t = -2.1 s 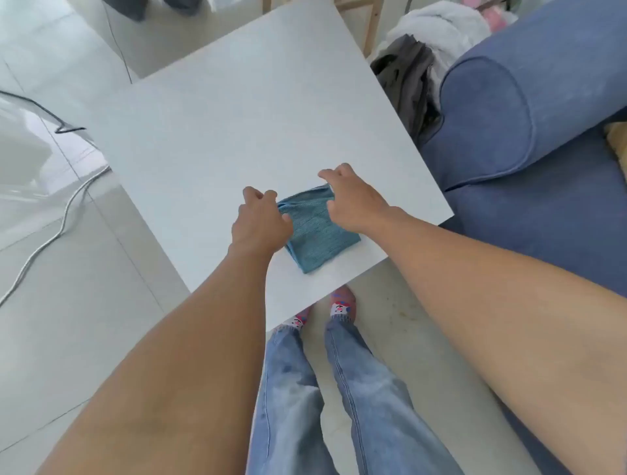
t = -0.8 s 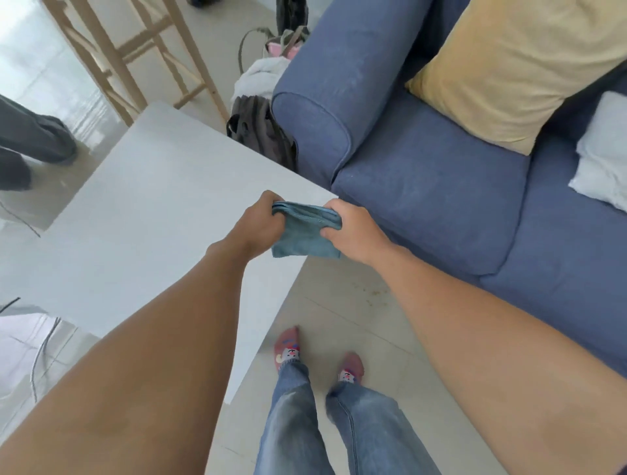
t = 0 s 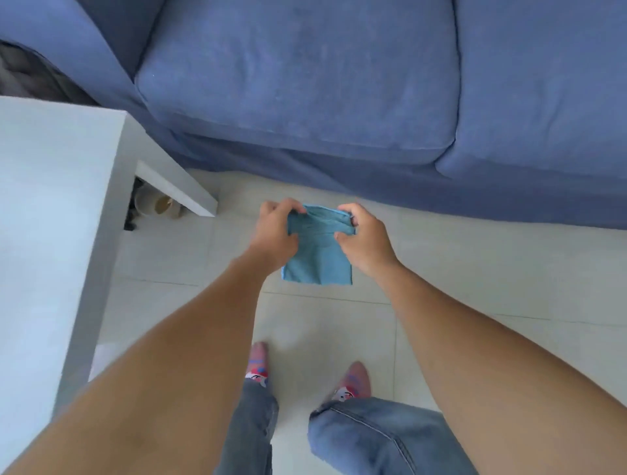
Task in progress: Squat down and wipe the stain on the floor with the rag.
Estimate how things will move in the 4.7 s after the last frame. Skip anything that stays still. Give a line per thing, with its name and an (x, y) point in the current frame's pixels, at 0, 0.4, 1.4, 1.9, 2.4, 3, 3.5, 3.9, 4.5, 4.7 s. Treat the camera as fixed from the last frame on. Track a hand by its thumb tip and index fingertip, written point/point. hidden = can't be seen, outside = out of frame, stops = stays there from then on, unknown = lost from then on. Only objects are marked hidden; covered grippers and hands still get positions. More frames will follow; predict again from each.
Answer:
folded blue rag: (318, 246) (313, 239) (340, 253) (354, 250) (342, 251) (343, 265) (344, 258) (338, 262) (324, 226) (324, 227)
left hand: (287, 237)/(302, 211) (295, 229)/(304, 218) (287, 275)/(270, 232) stops
right hand: (340, 236)/(333, 215) (329, 233)/(327, 220) (333, 254)/(343, 237) (335, 248)/(348, 233) (322, 249)/(337, 235) (325, 270)/(333, 251) (325, 261)/(335, 243) (321, 266)/(328, 245) (310, 235)/(308, 215) (310, 235)/(308, 214)

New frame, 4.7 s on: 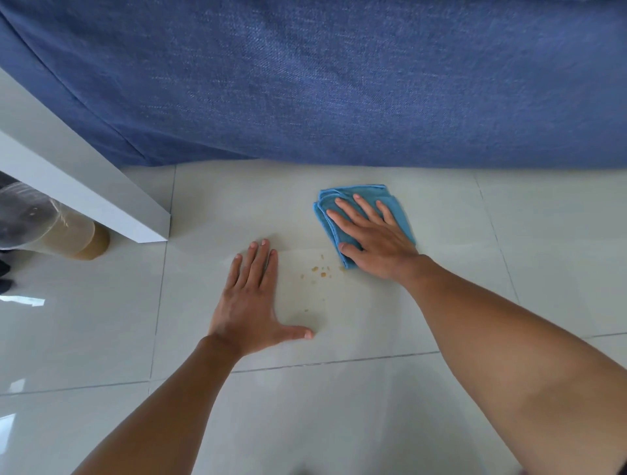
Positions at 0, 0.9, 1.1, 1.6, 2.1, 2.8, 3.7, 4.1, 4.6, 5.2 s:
folded blue rag: (363, 224) (394, 259) (397, 274) (365, 247) (363, 256) (347, 279) (342, 291) (353, 312) (378, 295) (318, 268)
left hand: (315, 333)/(269, 251) (302, 336)/(262, 257) (299, 342)/(263, 260) (300, 339)/(262, 260) (300, 337)/(262, 259) (300, 339)/(255, 257) (297, 353)/(258, 259) (299, 350)/(258, 260) (289, 346)/(259, 255) (290, 347)/(245, 255)
right hand: (342, 242)/(332, 207) (359, 266)/(372, 231) (363, 278)/(380, 245) (332, 261)/(341, 222) (333, 267)/(338, 230) (318, 301)/(316, 257) (321, 321)/(309, 275) (322, 338)/(322, 293) (345, 315)/(346, 271) (278, 290)/(288, 245)

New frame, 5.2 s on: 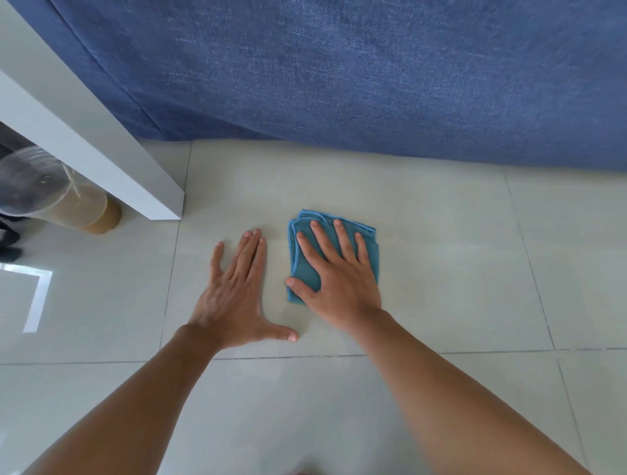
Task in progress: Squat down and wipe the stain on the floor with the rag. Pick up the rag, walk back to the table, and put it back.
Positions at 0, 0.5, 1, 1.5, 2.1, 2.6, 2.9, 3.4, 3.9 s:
folded blue rag: (333, 258) (418, 241) (369, 230) (363, 258) (364, 262) (365, 256) (436, 128) hidden hidden
left hand: (302, 337)/(259, 240) (300, 334)/(258, 240) (302, 331)/(260, 240) (304, 307)/(261, 238) (347, 233)/(350, 198) (343, 220)/(343, 221) (378, 84)/(379, 89) unknown
right hand: (291, 278)/(303, 232) (382, 247)/(400, 214) (331, 244)/(341, 209) (386, 233)/(381, 221) (387, 246)/(378, 235) (391, 236)/(387, 241) (483, 127)/(480, 135) unknown

